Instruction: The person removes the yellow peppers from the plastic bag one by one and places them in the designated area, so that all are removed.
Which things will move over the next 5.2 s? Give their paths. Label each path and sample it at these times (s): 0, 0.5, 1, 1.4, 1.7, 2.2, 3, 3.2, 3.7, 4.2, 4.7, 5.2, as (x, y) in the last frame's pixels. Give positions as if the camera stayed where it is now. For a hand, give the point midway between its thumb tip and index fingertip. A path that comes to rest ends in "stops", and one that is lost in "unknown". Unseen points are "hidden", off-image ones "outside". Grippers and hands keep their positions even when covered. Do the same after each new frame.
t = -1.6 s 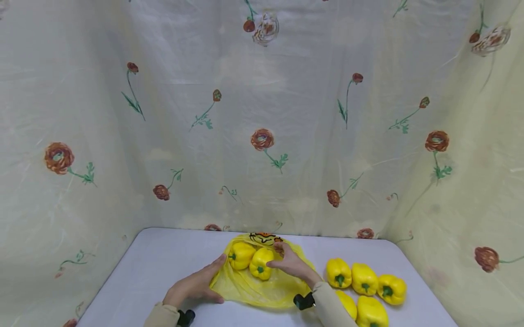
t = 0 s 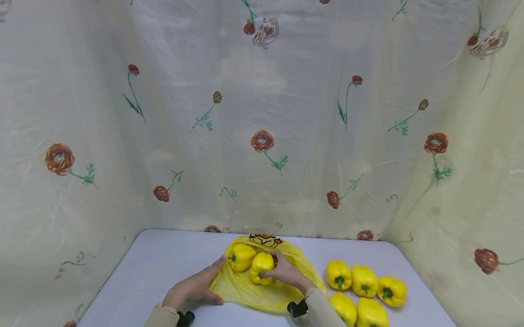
yellow bell pepper: (262, 269) (263, 267) (268, 259) (277, 257) (284, 260) (298, 269) (336, 288) (348, 295) (382, 307) (405, 314) (409, 320) (406, 324)
right hand: (269, 257) (271, 254) (276, 248) (283, 246) (289, 248) (302, 257) (336, 274) (349, 280) (379, 289) (401, 297) (406, 303) (398, 310)

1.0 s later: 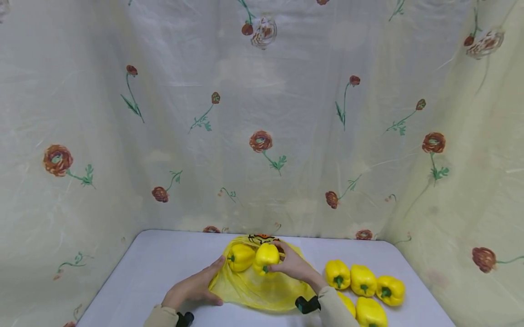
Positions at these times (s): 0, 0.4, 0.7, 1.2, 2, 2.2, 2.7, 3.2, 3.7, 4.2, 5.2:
yellow bell pepper: (267, 259) (276, 257) (282, 260) (297, 269) (334, 288) (347, 294) (381, 306) (403, 313) (407, 318) (405, 322) (406, 323)
right hand: (275, 248) (282, 246) (288, 248) (300, 257) (335, 274) (347, 279) (377, 288) (399, 296) (405, 302) (397, 309) unknown

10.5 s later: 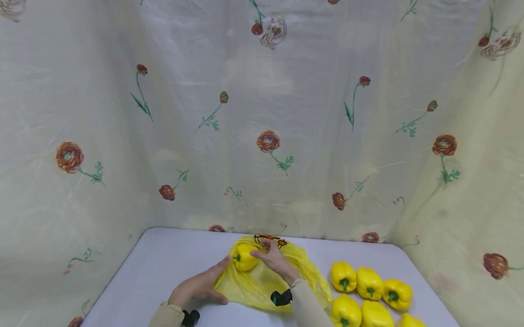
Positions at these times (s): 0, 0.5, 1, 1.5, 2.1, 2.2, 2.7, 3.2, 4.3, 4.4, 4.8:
yellow bell pepper: (246, 257) (246, 257) (247, 257) (246, 259) (245, 261) (245, 261) (247, 261) (246, 262) (262, 267) (264, 268) (275, 268)
right hand: (263, 241) (259, 244) (256, 245) (255, 248) (255, 249) (255, 249) (255, 251) (254, 251) (268, 256) (270, 257) (280, 255)

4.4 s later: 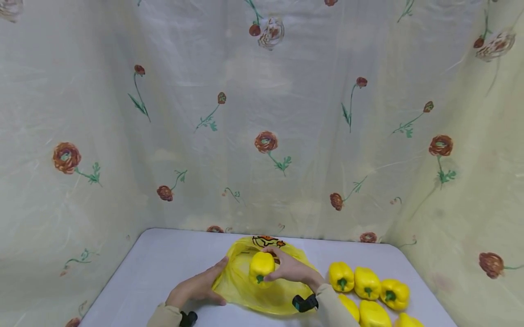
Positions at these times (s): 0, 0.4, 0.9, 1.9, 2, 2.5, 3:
yellow bell pepper: (262, 268) (273, 268) (286, 268) (364, 276) (372, 278) (410, 289) (429, 302)
right hand: (268, 257) (278, 256) (292, 257) (364, 262) (372, 264) (407, 274) (427, 287)

